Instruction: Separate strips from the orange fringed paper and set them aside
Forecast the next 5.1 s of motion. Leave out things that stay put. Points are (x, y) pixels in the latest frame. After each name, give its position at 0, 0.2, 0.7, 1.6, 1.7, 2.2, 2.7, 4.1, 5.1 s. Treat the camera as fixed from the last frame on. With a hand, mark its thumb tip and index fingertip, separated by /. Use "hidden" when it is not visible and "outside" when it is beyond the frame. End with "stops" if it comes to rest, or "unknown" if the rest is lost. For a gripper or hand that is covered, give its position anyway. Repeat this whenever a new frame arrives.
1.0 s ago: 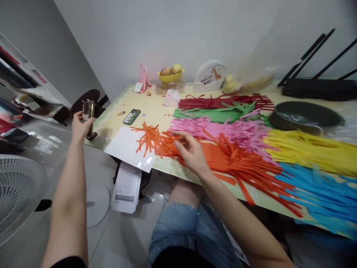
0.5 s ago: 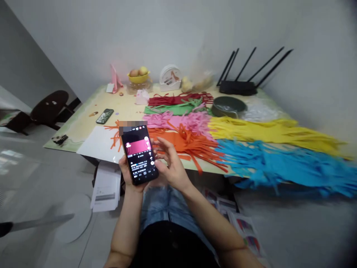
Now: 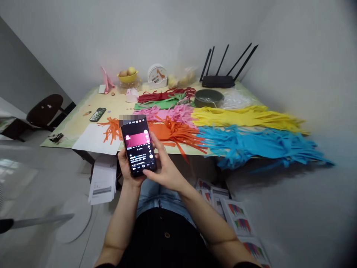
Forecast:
dark-edged smartphone with lit screen: (138, 147) (140, 148) (139, 144) (141, 136) (142, 136) (144, 135) stops
left hand: (125, 145)/(140, 136) (126, 146)/(141, 139) (127, 144)/(138, 136) (132, 136)/(139, 131) (133, 136)/(139, 131) (135, 136)/(141, 132) stops

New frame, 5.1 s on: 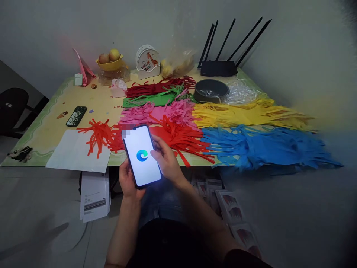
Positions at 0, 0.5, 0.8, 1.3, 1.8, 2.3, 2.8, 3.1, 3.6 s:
right hand: (149, 151)/(147, 137) (149, 151)/(147, 137) (149, 152)/(146, 137) (149, 152)/(146, 138) (150, 152)/(147, 138) (150, 152)/(147, 138) (151, 152)/(148, 138) (151, 151)/(148, 138) (152, 160)/(148, 138)

